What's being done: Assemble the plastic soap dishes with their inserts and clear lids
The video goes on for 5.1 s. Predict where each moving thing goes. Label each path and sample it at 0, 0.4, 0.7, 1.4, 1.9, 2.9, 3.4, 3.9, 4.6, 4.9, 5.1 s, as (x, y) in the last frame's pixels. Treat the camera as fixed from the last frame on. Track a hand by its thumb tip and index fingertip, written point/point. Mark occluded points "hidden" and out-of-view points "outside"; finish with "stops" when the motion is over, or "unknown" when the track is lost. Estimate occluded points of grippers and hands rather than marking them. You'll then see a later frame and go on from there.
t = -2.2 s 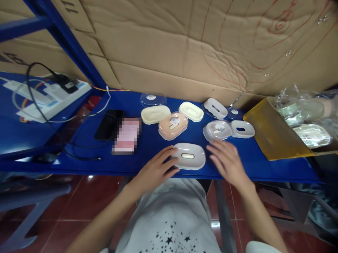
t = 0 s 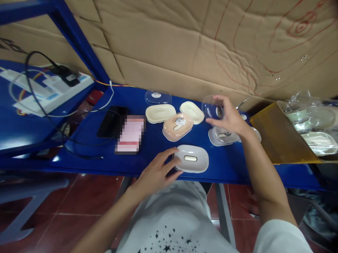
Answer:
grey slotted soap dish insert: (191, 158) (190, 162) (190, 159) (191, 157) (191, 158) (232, 159) (246, 154) stops
cream soap dish base: (161, 112) (161, 112) (161, 112) (161, 112) (161, 112) (165, 104) (185, 159) (183, 160) (184, 161) stops
clear lid with sticker: (213, 108) (191, 160) (191, 157) (194, 156) (192, 157) (234, 157) (247, 152) stops
clear lid with sticker: (158, 97) (158, 97) (158, 97) (158, 97) (158, 97) (158, 97) (158, 97) (155, 99) (189, 115) (200, 156) (196, 156)
left hand: (180, 170)/(181, 163) (180, 171)/(184, 157) (179, 170)/(182, 159) (180, 168)/(182, 158) (179, 169)/(179, 161) (163, 109)/(158, 102) (180, 172)/(182, 158) (177, 172)/(183, 158) (176, 175)/(181, 153) (177, 173)/(178, 148) (177, 173)/(178, 148)
right hand: (206, 122)/(211, 97) (189, 174)/(179, 154) (202, 174)/(198, 153) (201, 171)/(200, 158) (200, 174)/(198, 161) (209, 165)/(207, 157) (212, 142)/(205, 135) (161, 111)/(162, 100) (195, 132)/(201, 118) (205, 173)/(213, 161) (202, 171)/(208, 158)

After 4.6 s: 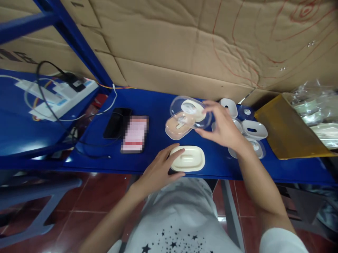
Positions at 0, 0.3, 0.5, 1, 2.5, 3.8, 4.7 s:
grey slotted soap dish insert: (229, 108) (229, 108) (229, 108) (229, 108) (190, 158) (186, 158) (187, 158)
cream soap dish base: (187, 158) (188, 159) (188, 159) (180, 156) hidden hidden hidden
clear lid with sticker: (190, 112) (203, 152) (199, 153) (202, 137) (199, 134) (203, 141) (186, 157)
left hand: (180, 172)/(184, 150) (181, 171)/(180, 146) (181, 170)/(181, 146) (173, 166)/(177, 157) (177, 171)/(181, 162) (176, 171)/(177, 150) (176, 171)/(176, 162)
right hand: (197, 129)/(202, 114) (209, 170)/(216, 158) (206, 167)/(211, 155) (206, 151)/(207, 140) (200, 174)/(204, 168) (208, 157)/(214, 148) (197, 175)/(197, 165)

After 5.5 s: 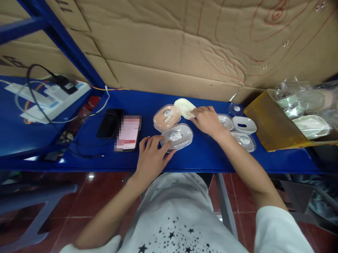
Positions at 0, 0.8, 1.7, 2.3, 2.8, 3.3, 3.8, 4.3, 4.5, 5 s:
grey slotted soap dish insert: (176, 138) (167, 117) stops
grey slotted soap dish insert: (244, 124) (244, 124) (188, 144) (188, 147) stops
cream soap dish base: (185, 108) (189, 144) (187, 155) hidden hidden hidden hidden hidden hidden hidden
clear lid with sticker: (176, 136) (167, 115) stops
clear lid with sticker: (236, 110) (236, 110) (236, 110) (236, 110) (232, 109) (236, 108) (186, 144) stops
left hand: (173, 148)/(171, 143) (183, 159)/(185, 152) (179, 159)/(182, 149) (177, 160)/(179, 156) (175, 159)/(179, 151) (175, 158)/(178, 151) (178, 158)/(181, 152) (179, 160)/(178, 150) (179, 161)/(178, 153) (178, 159)/(179, 153)
right hand: (193, 117)/(193, 114) (254, 130)/(242, 126) (199, 155)/(187, 152) (213, 150)/(205, 142) (229, 116)/(229, 106) (234, 118)/(239, 104) (194, 158)/(185, 143) (196, 156)/(190, 141) stops

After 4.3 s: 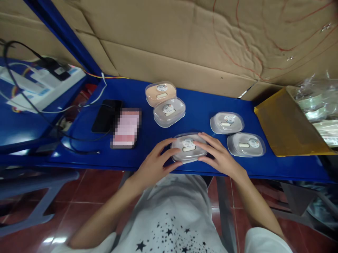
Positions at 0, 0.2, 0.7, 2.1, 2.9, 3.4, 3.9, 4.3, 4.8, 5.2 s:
grey slotted soap dish insert: (170, 112) (170, 112) (170, 112) (177, 108) (182, 104) stops
grey slotted soap dish insert: (189, 148) (189, 148) (189, 147) (194, 121) (199, 123) (198, 124) (201, 121) (205, 119) (203, 130) (203, 130)
grey slotted soap dish insert: (227, 123) (227, 123) (227, 123) (227, 123) (224, 113) (221, 111) (221, 110) (222, 111) (235, 107) (239, 109)
clear lid with sticker: (170, 110) (170, 110) (170, 110) (177, 106) (182, 101) (182, 101) (182, 101) (182, 101) (181, 100) (179, 95)
clear lid with sticker: (189, 145) (189, 146) (189, 146) (194, 118) (198, 121) (196, 120) hidden hidden hidden hidden
clear lid with sticker: (228, 120) (228, 120) (228, 120) (228, 120) (223, 110) (232, 102) stops
left hand: (180, 162)/(180, 151) (181, 163)/(180, 154) (179, 160)/(182, 155) (178, 115)/(176, 100) (202, 128)/(200, 113) (199, 118)/(199, 114) (200, 132)/(199, 124) (204, 130)/(202, 123) (182, 111)/(187, 109) (184, 113)/(183, 110)
right hand: (200, 158)/(195, 142) (199, 160)/(196, 143) (198, 159)/(196, 144) (228, 126)/(223, 110) (228, 111)/(228, 105) (219, 119)/(218, 114) (216, 120)/(218, 113) (225, 109)/(222, 109) (235, 108)/(233, 105) (232, 110)/(229, 107)

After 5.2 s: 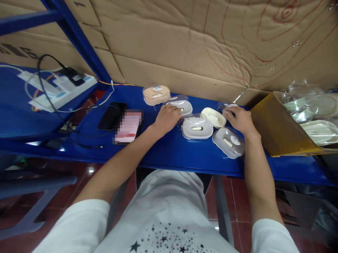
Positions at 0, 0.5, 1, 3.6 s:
grey slotted soap dish insert: (228, 143) (228, 143) (228, 142) (232, 122)
left hand: (181, 114)/(181, 112) (182, 107)/(181, 107) (186, 114)/(192, 110) unknown
right hand: (225, 112)/(223, 110) (226, 110)/(222, 109) (226, 147)/(231, 131) (229, 112)/(229, 112)

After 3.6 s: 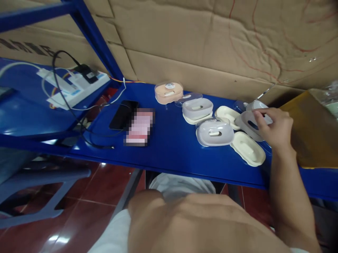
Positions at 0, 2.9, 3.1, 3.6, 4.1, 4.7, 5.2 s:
grey slotted soap dish insert: (255, 125) hidden (246, 126) (267, 131) stops
peach soap dish: (169, 93) (173, 94) (172, 96) (174, 95) (193, 95) (224, 101) (222, 106)
clear lid with sticker: (170, 87) hidden (173, 84) (182, 85) (191, 88) (227, 88) (224, 88)
right hand: (254, 114)/(251, 114) (218, 136)/(207, 130) (247, 118)/(234, 114) (234, 125)/(223, 121) (231, 121)/(221, 115) (240, 110)/(237, 95) (240, 110)/(234, 107)

